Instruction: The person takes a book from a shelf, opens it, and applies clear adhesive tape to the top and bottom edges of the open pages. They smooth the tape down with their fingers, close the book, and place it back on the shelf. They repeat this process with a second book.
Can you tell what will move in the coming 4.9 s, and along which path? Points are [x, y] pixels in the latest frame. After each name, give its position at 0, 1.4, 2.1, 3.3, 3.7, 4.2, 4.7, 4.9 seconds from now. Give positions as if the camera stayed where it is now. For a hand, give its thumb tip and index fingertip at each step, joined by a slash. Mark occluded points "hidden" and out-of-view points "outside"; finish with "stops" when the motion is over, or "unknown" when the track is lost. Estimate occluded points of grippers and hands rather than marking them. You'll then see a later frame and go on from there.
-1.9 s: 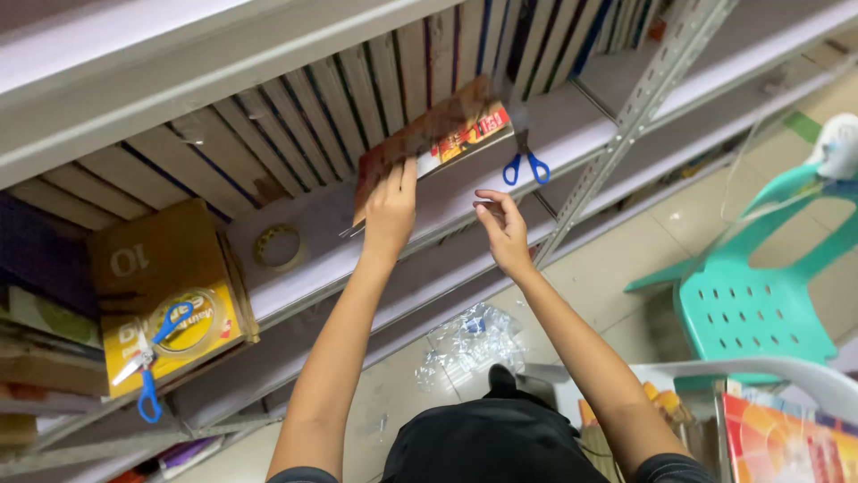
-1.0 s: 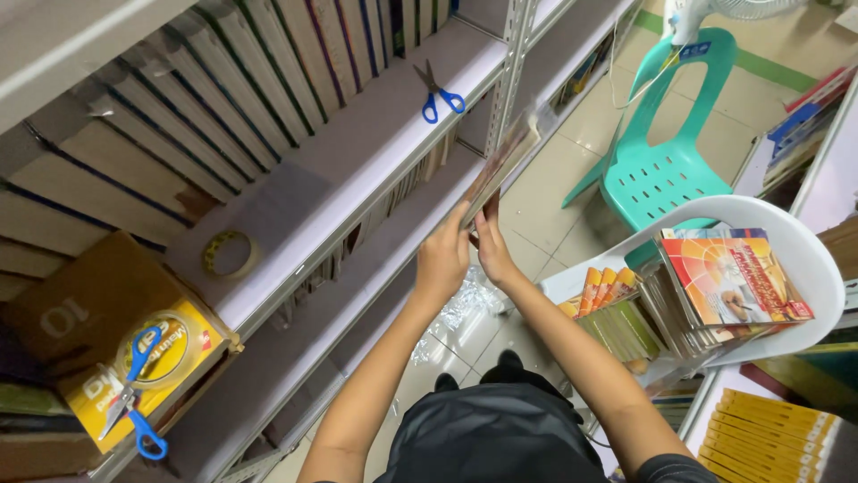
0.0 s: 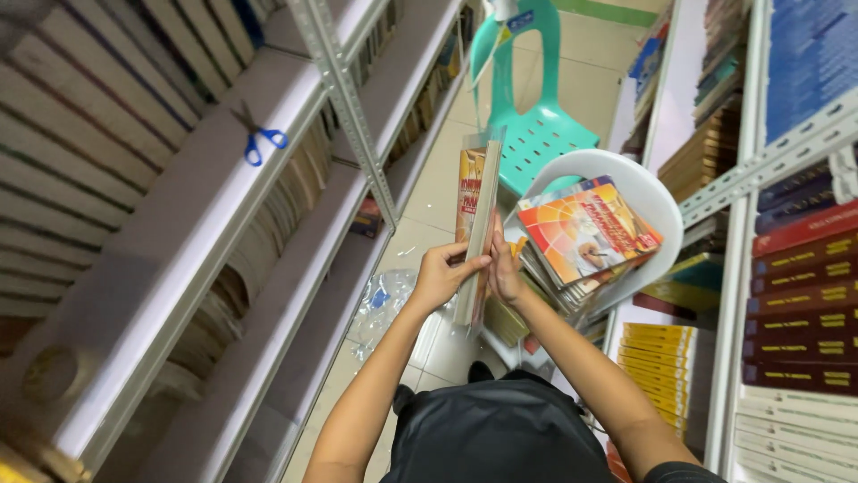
orange textbook with clear plastic cover: [476, 221] [493, 183] [258, 229] [175, 240] [192, 225] [211, 238] stops
left hand: [485, 261]/[487, 251] [482, 193]/[474, 189] [305, 255]/[271, 240] [206, 206]/[203, 224] [126, 252]/[119, 247] [159, 335]/[163, 321] [171, 340]/[172, 328] [177, 341]/[175, 332]
right hand: [500, 231]/[490, 206] [495, 190]/[491, 183] [304, 224]/[288, 226] [206, 192]/[195, 204] [213, 185]/[208, 186] [241, 168]/[243, 134] [136, 305]/[98, 280] [153, 314]/[123, 288]

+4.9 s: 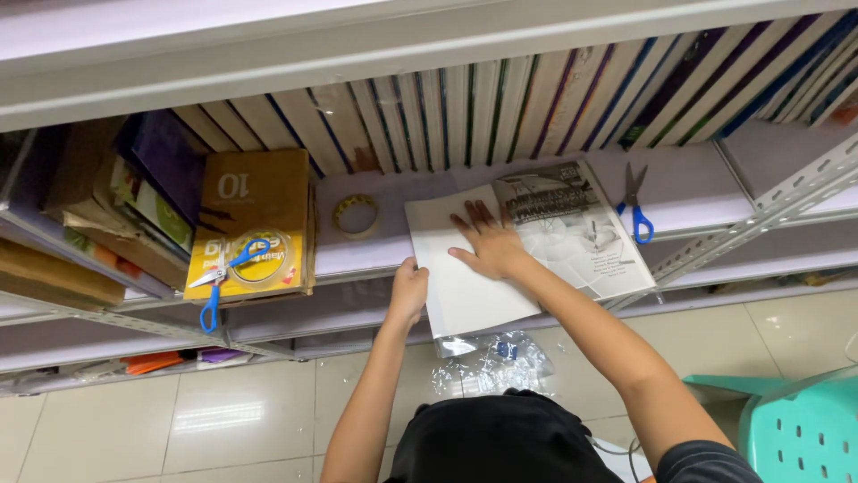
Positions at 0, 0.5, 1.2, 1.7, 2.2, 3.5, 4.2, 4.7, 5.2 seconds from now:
left hand: [427, 269]/[429, 260] [422, 238]/[423, 236] [418, 235]/[423, 228] [420, 233]/[422, 217] [421, 232]/[423, 212] [406, 202]/[408, 198] [417, 200]/[411, 196] [417, 194]/[416, 195] [413, 197]/[408, 197]
right hand: [451, 253]/[454, 215] [452, 254]/[455, 217] [468, 227]/[458, 211] [425, 198]/[409, 196] [423, 199]/[411, 195] [430, 205]/[416, 199] [432, 199]/[420, 185] [432, 194]/[425, 185] [479, 193]/[477, 185]

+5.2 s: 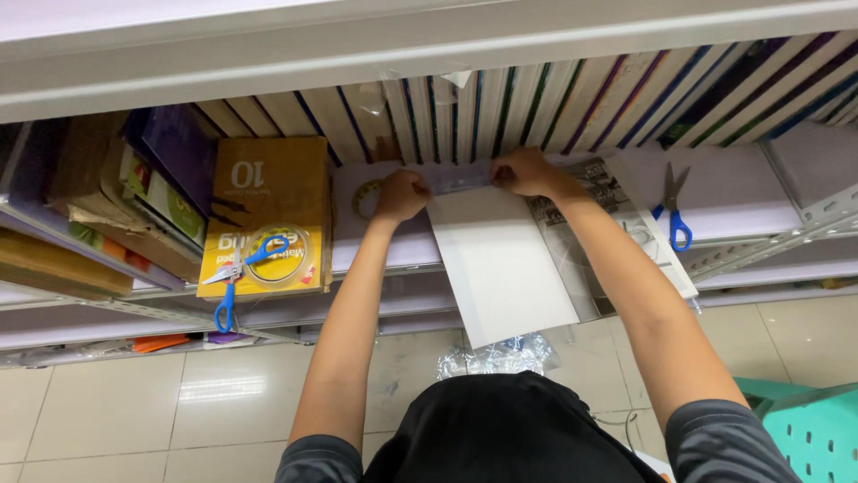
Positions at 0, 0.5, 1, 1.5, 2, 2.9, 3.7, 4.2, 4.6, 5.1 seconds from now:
strip of clear tape: hidden hidden hidden hidden hidden hidden [422, 274] [416, 264] [443, 236] [468, 192]
left hand: [430, 192]/[425, 191] [424, 205]/[426, 203] [423, 208]/[432, 196] [422, 220]/[427, 217] [430, 236]/[430, 217] [410, 228]/[428, 209] [408, 225]/[436, 208] [414, 225]/[438, 209] [428, 223]/[440, 210] [442, 214]/[438, 206]
right hand: [499, 189]/[497, 180] [503, 187]/[493, 183] [505, 195]/[501, 188] [506, 196]/[503, 185] [489, 213]/[461, 193] [492, 212]/[478, 194] [426, 270]/[428, 276] [424, 259]/[430, 264] [447, 232]/[460, 229] [485, 188]/[494, 185]

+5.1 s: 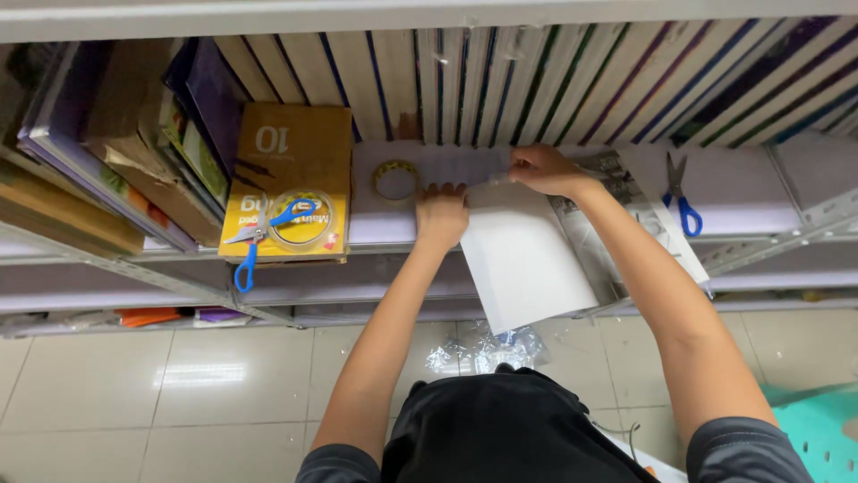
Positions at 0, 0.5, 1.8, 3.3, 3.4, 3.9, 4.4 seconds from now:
strip of clear tape: [492, 180] [475, 184] [479, 190] [480, 189] [479, 189] [484, 190] [490, 188]
left hand: [464, 200]/[460, 192] [463, 208]/[463, 194] [465, 191]/[461, 192] [481, 193]/[464, 195] stops
right hand: [510, 176]/[519, 174] [490, 176]/[491, 181] [488, 189]/[496, 191] [489, 185]/[493, 186] [489, 185]/[492, 185] [496, 192]/[507, 182] [507, 194]/[528, 165]

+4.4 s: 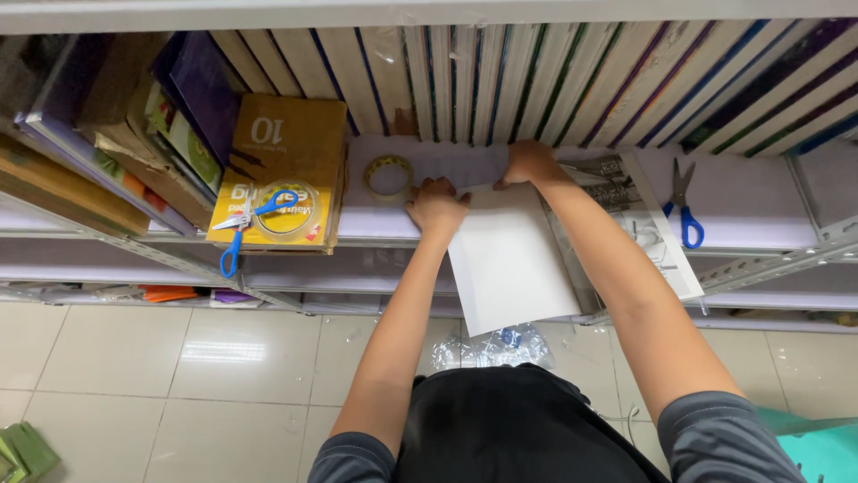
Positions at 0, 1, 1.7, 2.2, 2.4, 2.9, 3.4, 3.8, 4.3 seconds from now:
orange textbook with clear plastic cover: [558, 244] [561, 242] [551, 243] [548, 244] [546, 242] [546, 244] [544, 254] [543, 242] [542, 234]
left hand: [469, 197]/[450, 196] [454, 212]/[469, 208] [374, 236]/[387, 223] [452, 258]/[452, 263] [457, 264]/[465, 267] [460, 279]/[465, 278] [465, 293]/[470, 292] [459, 268]/[463, 270] [457, 263]/[461, 266]
right hand: [497, 195]/[522, 167] [500, 211]/[494, 203] [457, 245]/[460, 230] [497, 276]/[497, 262] [504, 289]/[502, 274] [494, 350]/[496, 314] [487, 370]/[484, 338] [467, 345]/[467, 322] [453, 329]/[449, 314]

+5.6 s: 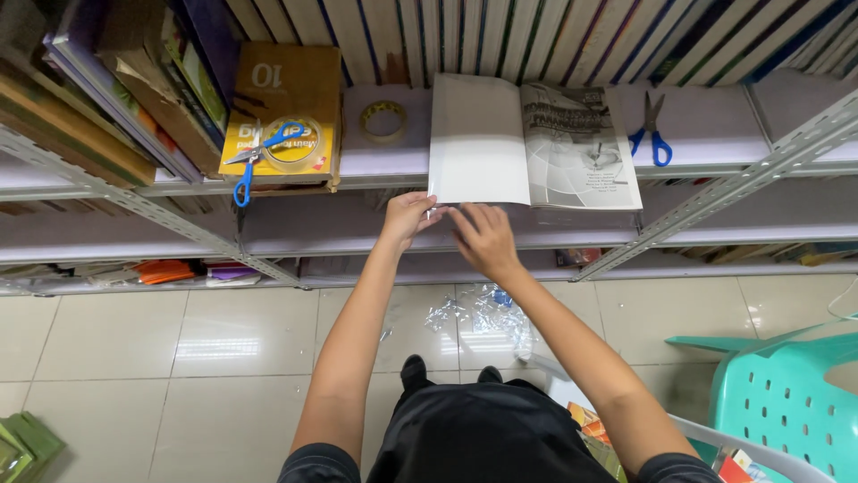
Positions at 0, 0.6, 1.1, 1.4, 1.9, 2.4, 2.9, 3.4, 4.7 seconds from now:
right hand: [457, 232]/[455, 205] [434, 221]/[435, 213] [443, 201]/[448, 204] [443, 201]/[449, 203] [440, 214]/[440, 200] [449, 215]/[443, 201] [447, 211]/[445, 203] [527, 218]/[518, 203] [534, 212]/[538, 209]

